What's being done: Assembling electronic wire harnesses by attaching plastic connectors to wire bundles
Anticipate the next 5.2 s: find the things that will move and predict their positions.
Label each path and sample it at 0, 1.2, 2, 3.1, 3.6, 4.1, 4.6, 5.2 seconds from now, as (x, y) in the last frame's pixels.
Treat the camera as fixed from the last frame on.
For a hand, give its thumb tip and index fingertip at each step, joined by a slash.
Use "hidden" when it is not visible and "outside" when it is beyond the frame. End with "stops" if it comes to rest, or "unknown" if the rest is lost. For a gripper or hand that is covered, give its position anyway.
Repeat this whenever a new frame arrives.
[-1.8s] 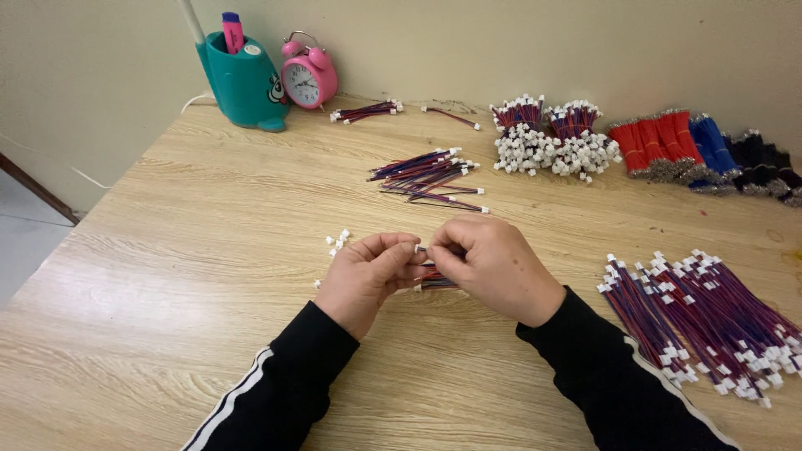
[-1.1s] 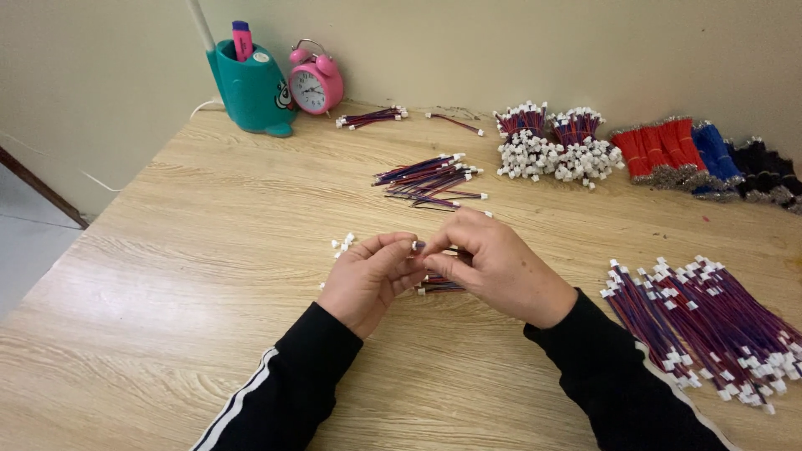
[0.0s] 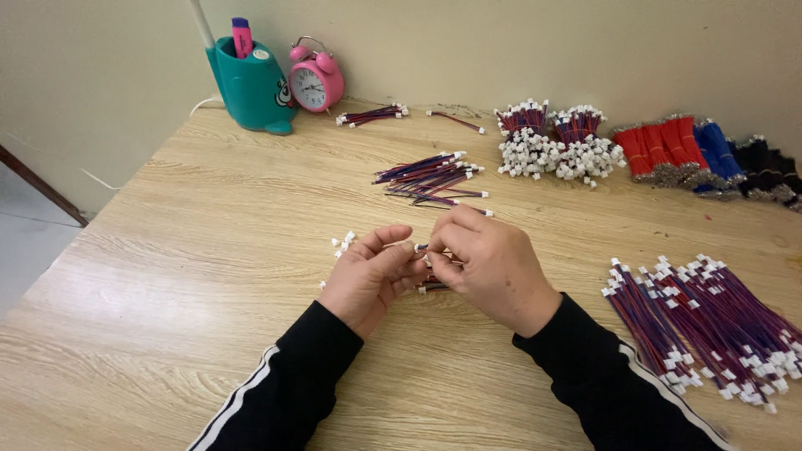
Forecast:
red and blue wire pair with a white end: (449, 207) (452, 208) (452, 226) (441, 255) (444, 248) (445, 245) (454, 249) (448, 254)
left hand: (410, 247)/(408, 232) (412, 258)/(420, 246) (436, 235)/(436, 201) (429, 255)/(433, 256) (424, 247)/(426, 244) (421, 245)/(424, 246) (373, 224)/(378, 218) (380, 245)/(377, 239)
right hand: (432, 252)/(443, 260) (478, 220)/(485, 218) (488, 221)/(486, 219) (441, 250)/(443, 251) (449, 243)/(450, 250) (447, 240)/(438, 244) (442, 245)/(442, 252) (444, 255)/(444, 259)

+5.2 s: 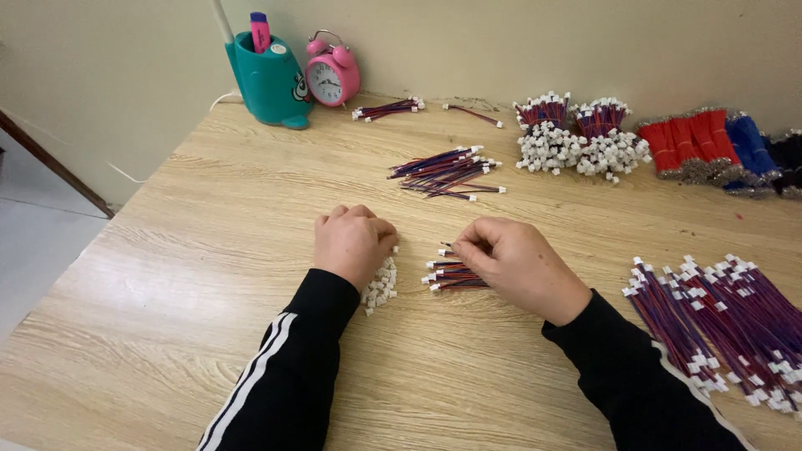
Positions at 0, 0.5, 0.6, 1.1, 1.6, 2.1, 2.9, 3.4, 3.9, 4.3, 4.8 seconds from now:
small white plastic connector: hidden (424, 228) (430, 231) (442, 242) (447, 247) (449, 251) (445, 243) (444, 245) (444, 243) (445, 243) (436, 237)
left hand: (395, 238)/(392, 232) (420, 230)/(427, 221) (425, 232)/(434, 223) (436, 241)/(446, 233) (439, 245)/(446, 234) (442, 247)/(451, 236) (441, 242)/(447, 237) (439, 245)/(443, 241) (439, 243)/(444, 239) (443, 243)/(448, 240) (432, 236)/(440, 236)
right hand: (460, 249)/(460, 253) (466, 244)/(464, 249) (468, 244)/(466, 249) (462, 244)/(466, 252) (463, 248)/(474, 256) (462, 249)/(473, 259) (464, 246)/(466, 253) (460, 248)/(465, 255) (458, 245)/(463, 252) (459, 246)/(463, 254) (456, 243)/(453, 236)

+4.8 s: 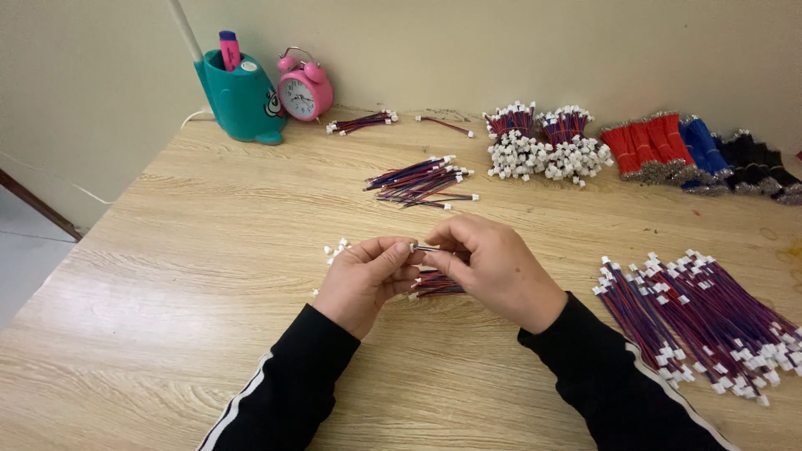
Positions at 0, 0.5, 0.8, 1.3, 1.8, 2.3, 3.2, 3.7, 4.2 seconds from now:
red and blue wire pair with a white end: (440, 249) (431, 247) (429, 249) (440, 253) (431, 233) (433, 238) stops
left hand: (407, 246)/(416, 246) (401, 242)/(409, 243) (406, 243)/(409, 244) (411, 248)/(407, 237) (408, 251)/(406, 236) (408, 254)/(401, 234) (408, 255)/(407, 233) stops
right hand: (430, 252)/(427, 246) (423, 247)/(432, 246) (422, 254)/(433, 253) (423, 253)/(431, 256) (421, 254)/(426, 260) (437, 260)/(437, 259) (432, 263)/(428, 262) stops

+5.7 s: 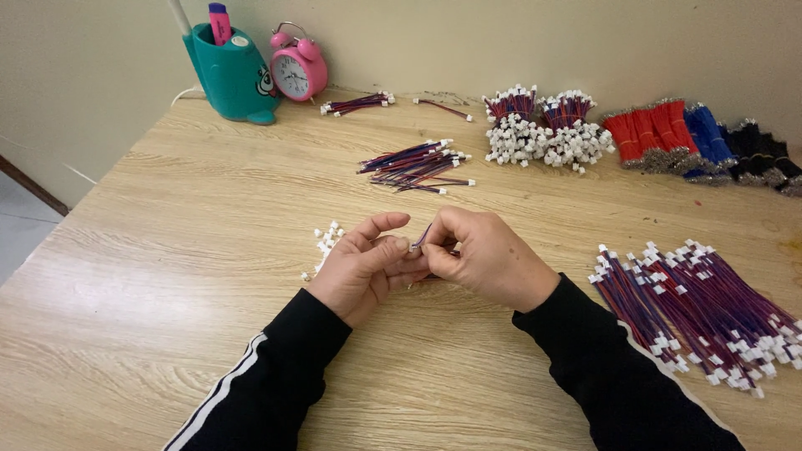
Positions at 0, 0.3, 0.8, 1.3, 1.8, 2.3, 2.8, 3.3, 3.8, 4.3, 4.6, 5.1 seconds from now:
small white plastic connector: (412, 248) (413, 250) (413, 247) (414, 246) (415, 247) (408, 238) (393, 231) (395, 232) (401, 235) stops
left hand: (404, 244)/(406, 223) (405, 244)/(406, 221) (404, 243)/(406, 222) (406, 243)/(406, 223) (407, 245)/(407, 224) (401, 239)/(401, 220) (385, 229)/(387, 213) (387, 230)/(388, 215) (395, 235)/(395, 219) (398, 236)/(399, 219) (402, 238)/(403, 223) (397, 234)/(395, 216)
right hand: (426, 251)/(430, 251) (423, 253)/(431, 253) (425, 252)/(432, 253) (425, 252)/(430, 251) (422, 252)/(430, 250) (425, 244)/(422, 246) (414, 247)/(410, 242) (415, 250)/(421, 247) (421, 241)/(430, 243) (423, 237)/(430, 245) (419, 239)/(427, 246) (417, 236)/(414, 228)

